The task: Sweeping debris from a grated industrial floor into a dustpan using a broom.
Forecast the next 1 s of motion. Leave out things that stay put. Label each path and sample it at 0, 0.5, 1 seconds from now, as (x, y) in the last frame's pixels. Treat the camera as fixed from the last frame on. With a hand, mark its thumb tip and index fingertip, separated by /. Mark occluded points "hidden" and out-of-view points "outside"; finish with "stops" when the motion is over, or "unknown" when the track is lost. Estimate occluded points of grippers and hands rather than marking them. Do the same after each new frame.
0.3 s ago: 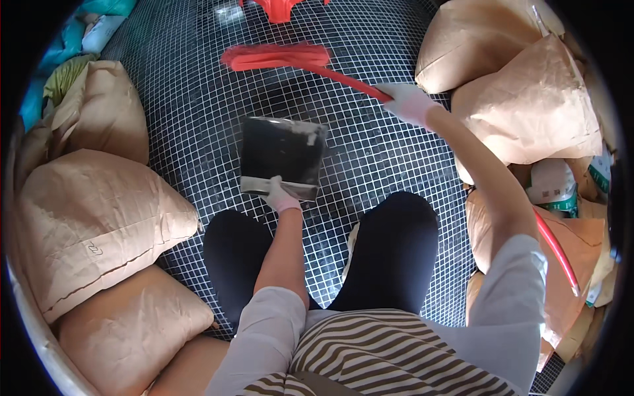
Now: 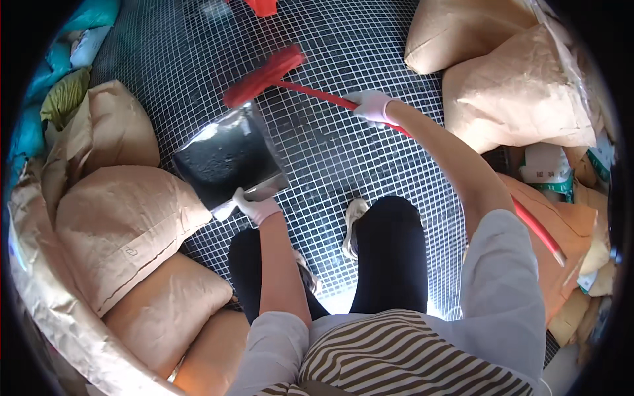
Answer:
red broom: (332, 98) (402, 206) (439, 343)
black metal dustpan: (229, 162) (223, 192) (287, 287)
left hand: (243, 185)/(248, 186) (219, 244)/(226, 237) (265, 336)/(247, 328)
right hand: (356, 110)/(346, 98) (440, 244)/(434, 229) (444, 372)/(444, 362)

